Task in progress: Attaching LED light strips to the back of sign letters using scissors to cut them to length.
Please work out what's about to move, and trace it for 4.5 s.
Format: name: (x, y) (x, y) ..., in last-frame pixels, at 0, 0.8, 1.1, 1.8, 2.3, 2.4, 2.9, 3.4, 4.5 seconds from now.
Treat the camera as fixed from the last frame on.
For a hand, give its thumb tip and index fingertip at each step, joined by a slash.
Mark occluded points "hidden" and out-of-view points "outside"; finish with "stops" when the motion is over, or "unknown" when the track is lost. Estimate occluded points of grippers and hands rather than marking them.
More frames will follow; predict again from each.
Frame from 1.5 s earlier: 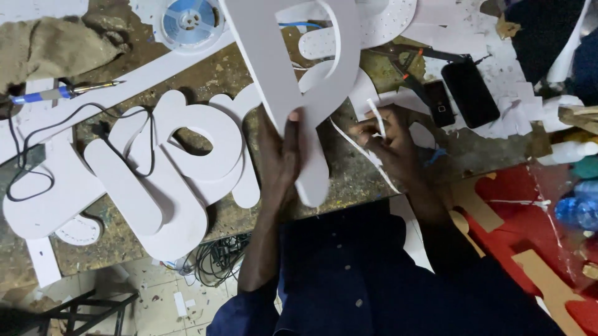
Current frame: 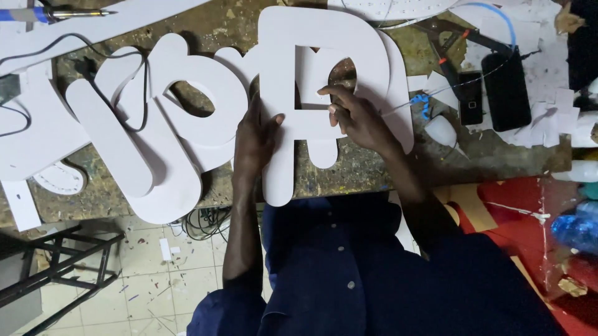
white LED strip with blue backing: (411, 103) (382, 111) (374, 110) (373, 99) (371, 94) (370, 92) (373, 91) (384, 94) (383, 115)
left hand: (289, 104)/(259, 81) (297, 130)/(296, 120) (295, 131)/(293, 117) (295, 130)/(290, 115) (297, 131)/(293, 114) (298, 130)/(293, 113) (299, 139)/(297, 117) (296, 143)/(297, 116) (301, 134)/(299, 111)
right hand: (333, 107)/(324, 94) (308, 108)/(307, 111) (307, 109)/(308, 110) (307, 112)/(308, 112) (306, 112)/(305, 111) (305, 112)/(305, 112) (303, 113)/(306, 111) (329, 116)/(329, 114) (336, 110)/(341, 114)

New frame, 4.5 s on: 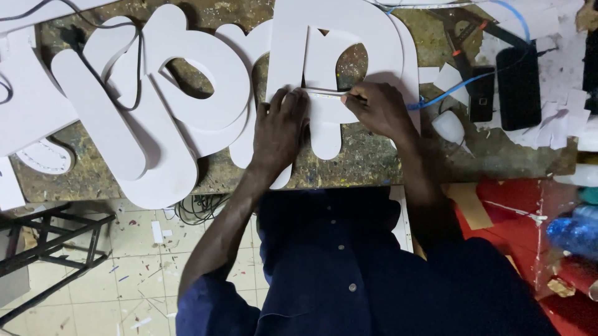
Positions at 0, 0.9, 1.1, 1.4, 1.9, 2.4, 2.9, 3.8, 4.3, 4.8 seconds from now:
white letter P cutout: (295, 73) (299, 74) (301, 74) (297, 78) (296, 75) (301, 50) (300, 42) (292, 53) (291, 47) (302, 42)
white LED strip with blue backing: (409, 106) (385, 103) (406, 59) stops
left hand: (306, 122)/(305, 97) (339, 145)/(341, 121) (327, 152)/(326, 127) (292, 144)/(286, 118) (284, 136)/(282, 116) (287, 99)/(275, 77) (286, 98)/(288, 85) (266, 93)/(308, 83) (265, 89)/(277, 78) (278, 119)/(290, 88)
right hand: (344, 98)/(349, 103) (380, 98)/(377, 87) (398, 70)/(392, 50) (351, 31)/(336, 11) (314, 124)/(293, 108) (319, 104)/(304, 88) (314, 107)/(300, 95) (322, 159)/(300, 154) (310, 110)/(284, 95) outside

